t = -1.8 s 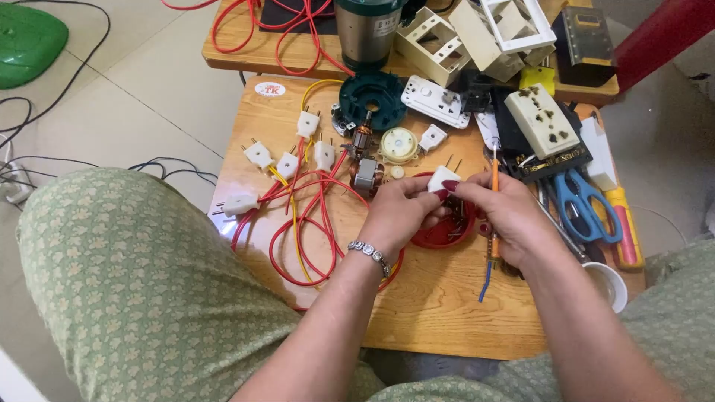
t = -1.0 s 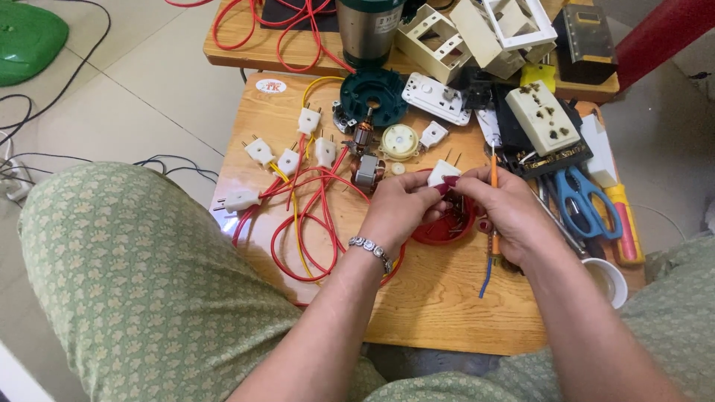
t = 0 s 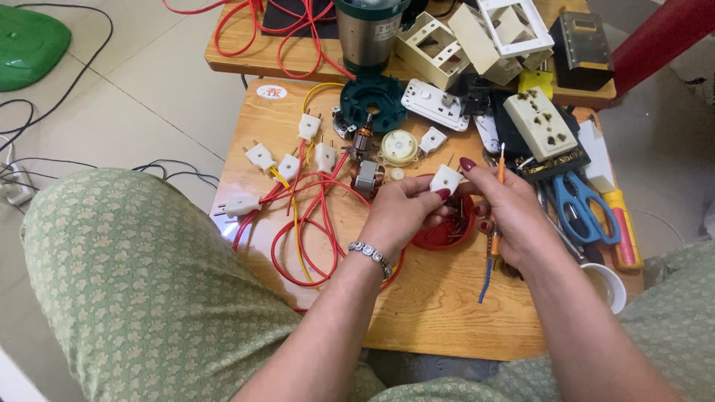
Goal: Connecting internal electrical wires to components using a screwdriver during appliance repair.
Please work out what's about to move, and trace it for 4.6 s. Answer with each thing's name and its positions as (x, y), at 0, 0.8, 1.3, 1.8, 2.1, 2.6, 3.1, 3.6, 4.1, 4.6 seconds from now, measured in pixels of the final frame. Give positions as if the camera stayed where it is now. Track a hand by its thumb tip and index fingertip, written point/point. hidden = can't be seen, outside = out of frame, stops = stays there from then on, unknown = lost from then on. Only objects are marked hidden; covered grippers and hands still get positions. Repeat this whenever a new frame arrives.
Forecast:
white two-pin plug: (446, 180) (463, 190) (422, 171) (421, 172) (416, 169) (416, 169) (413, 168) (406, 168) (404, 167) (395, 169)
orange screwdriver: (497, 207) (498, 206) (500, 207) (485, 221) (505, 206) (504, 204) (488, 206) (470, 206) (462, 202) (446, 207)
left hand: (437, 200)/(432, 182) (452, 207)/(459, 181) (415, 188)/(415, 175) (420, 183)/(417, 179) (410, 183)/(412, 174) (410, 182)/(412, 177) (407, 179)/(405, 173) (402, 177)/(402, 173) (401, 177)/(398, 173) (391, 182)/(388, 176)
right hand: (464, 166)/(471, 178) (467, 179)/(473, 186) (472, 213)/(465, 214) (481, 232)/(457, 240) (492, 217)/(477, 217) (498, 216)/(476, 217) (477, 214)/(457, 212) (458, 212)/(439, 195) (448, 207)/(431, 188) (428, 211)/(417, 200)

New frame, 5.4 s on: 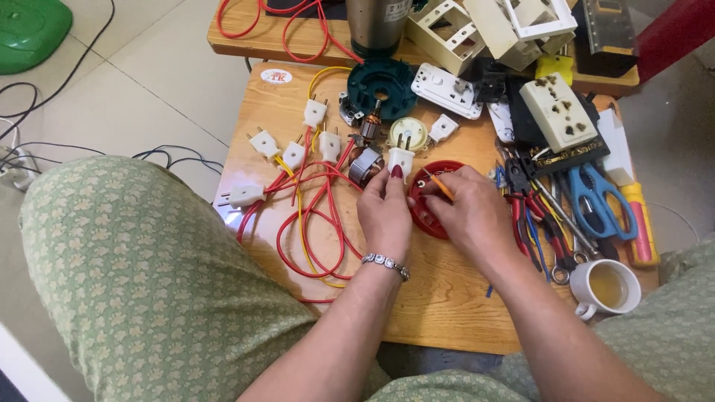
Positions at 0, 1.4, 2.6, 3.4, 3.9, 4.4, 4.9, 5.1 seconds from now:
white two-pin plug: (400, 161) (404, 160) (422, 160) (426, 162) stops
orange screwdriver: (455, 200) (471, 194) (515, 197) (506, 207) (505, 207) (514, 201) (518, 197) (513, 202)
left hand: (397, 174)/(395, 168) (399, 172)/(398, 167) (417, 176)/(418, 163) (418, 182)/(419, 165) stops
right hand: (431, 202)/(426, 195) (458, 194)/(442, 183) (498, 201)/(482, 210) (501, 216)/(480, 225) (495, 216)/(476, 221) (509, 211)/(480, 213) (516, 210)/(485, 199) (506, 211)/(480, 211)

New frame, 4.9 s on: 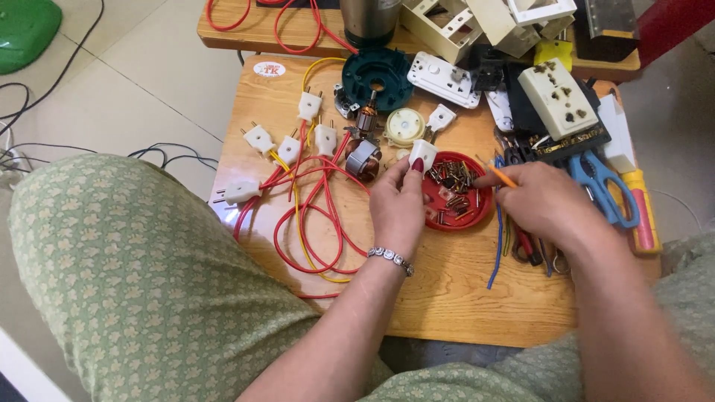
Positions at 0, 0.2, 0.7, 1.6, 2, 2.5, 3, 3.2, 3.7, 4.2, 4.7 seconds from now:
white two-pin plug: (422, 154) (423, 156) (422, 155) (425, 155) (423, 154) (426, 156) (425, 155) (441, 161) (446, 162) (434, 153) (414, 149)
orange screwdriver: (515, 186) (510, 192) (505, 185) (506, 187) (496, 190) (488, 191) (510, 178) (505, 178) (504, 178) (509, 177) (468, 185)
left hand: (416, 175)/(414, 157) (417, 174)/(416, 161) (420, 171)/(418, 159) (417, 172)/(418, 159) (417, 174)/(416, 161) (417, 174)/(414, 162) (422, 169)/(420, 162) (435, 171)/(433, 168) (438, 170)/(437, 167) (425, 161)/(425, 159) (408, 157)/(406, 153)
right hand: (513, 200)/(482, 190) (503, 201)/(477, 202) (498, 200)/(467, 194) (491, 198)/(476, 195) (470, 198)/(466, 196) (463, 197)/(468, 198) (466, 182)/(464, 175) (458, 173)/(456, 165) (459, 178)/(460, 169) (478, 178)/(473, 160) (465, 197)/(454, 166)

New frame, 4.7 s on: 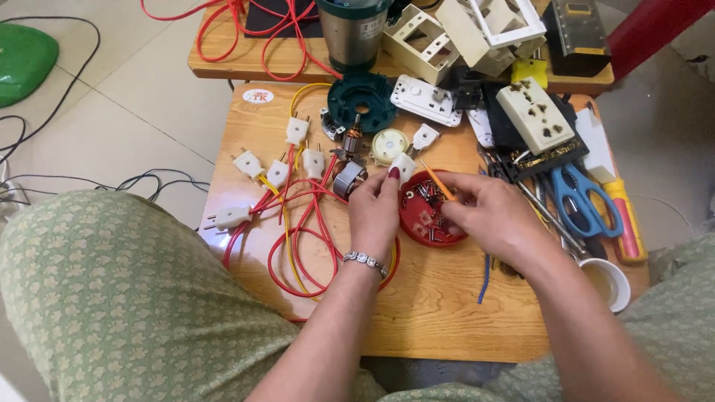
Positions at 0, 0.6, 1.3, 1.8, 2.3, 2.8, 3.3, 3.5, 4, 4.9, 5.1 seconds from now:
white two-pin plug: (402, 168) (408, 167) (409, 165) (411, 166) (412, 167) (414, 167) (416, 168) (417, 166) (419, 170) stops
orange screwdriver: (455, 201) (451, 207) (455, 201) (458, 197) (459, 194) (460, 195) (460, 197) (460, 198) (464, 204) (473, 202) (473, 204)
left hand: (395, 176)/(395, 171) (400, 173)/(399, 167) (401, 174)/(402, 166) (402, 177)/(403, 167) (402, 175)/(404, 165) (405, 175)/(406, 165) (407, 176)/(407, 165) (409, 177)/(407, 164) (410, 187)/(409, 169) (413, 189)/(415, 171) (415, 188)/(415, 171)
right hand: (451, 213)/(440, 182) (441, 218)/(439, 202) (453, 210)/(444, 202) (454, 205)/(447, 195) (462, 203)/(453, 194) (459, 202)/(451, 192) (459, 203)/(450, 195) (465, 202)/(451, 197) (464, 213)/(458, 204) (461, 211)/(462, 207) (465, 215)/(461, 200)

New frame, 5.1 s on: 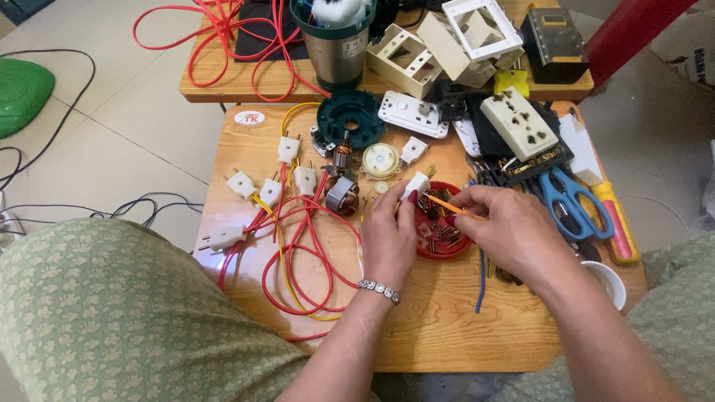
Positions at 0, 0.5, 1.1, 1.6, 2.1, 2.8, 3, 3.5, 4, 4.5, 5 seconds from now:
white two-pin plug: (417, 186) (412, 180) (412, 180) (412, 180) (409, 179) (411, 178) (412, 179) (407, 178) (406, 176) (411, 178) (414, 182)
orange screwdriver: (467, 214) (452, 212) (455, 213) (452, 214) (449, 220) (450, 215) (451, 222) (454, 224) (449, 219) (453, 224) (455, 227)
left hand: (410, 200)/(409, 183) (408, 196)/(404, 176) (410, 194)/(405, 179) (409, 193)/(407, 176) (405, 190)/(401, 175) (404, 191)/(403, 174) (405, 192)/(403, 175) (402, 192)/(399, 174) (401, 189)/(396, 171) (405, 190)/(402, 172) (407, 194)/(405, 176)
right hand: (460, 226)/(456, 211) (454, 218)/(444, 215) (454, 218)/(438, 200) (456, 218)/(442, 203) (448, 211)/(438, 195) (448, 225)/(431, 201) (449, 213)/(437, 205) (443, 238)/(431, 202) (453, 230)/(428, 196) (451, 216)/(432, 198) (457, 218)/(436, 212)

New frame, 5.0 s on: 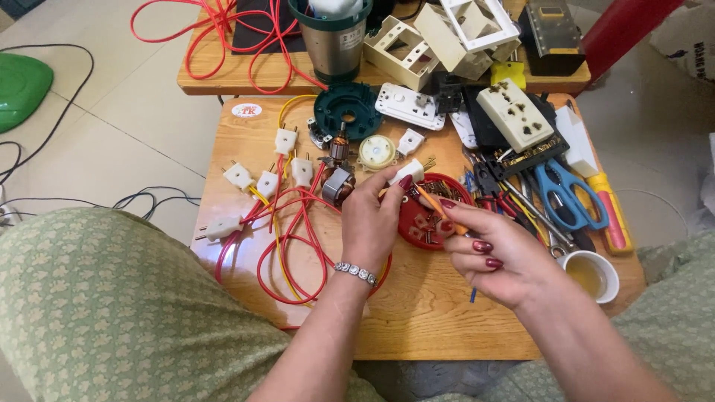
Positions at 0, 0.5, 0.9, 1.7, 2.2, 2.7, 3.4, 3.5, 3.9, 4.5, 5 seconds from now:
white two-pin plug: (409, 173) (410, 177) (411, 177) (422, 191) (422, 194) (420, 192) (412, 190) (411, 191) (399, 185) (397, 179) (406, 181)
orange screwdriver: (449, 219) (444, 217) (445, 223) (453, 246) (458, 248) (455, 246) (451, 241) (450, 240) (433, 234) (431, 216) (433, 219)
left hand: (402, 185)/(400, 168) (400, 186)/(397, 171) (402, 190)/(402, 174) (407, 205)/(414, 190) (410, 206)/(412, 191) (407, 204)/(411, 188) (405, 202)/(404, 185) (403, 203)/(403, 185) (392, 198)/(391, 182) (394, 192)/(389, 177) (401, 193)/(399, 178)
right hand: (451, 210)/(431, 204) (446, 213)/(429, 200) (450, 214)/(433, 209) (441, 221)/(417, 229) (445, 222)/(422, 227) (443, 218)/(422, 225) (439, 210)/(432, 215) (439, 212)/(435, 216) (426, 198)/(412, 219) (430, 212)/(422, 216) (431, 212)/(410, 221)

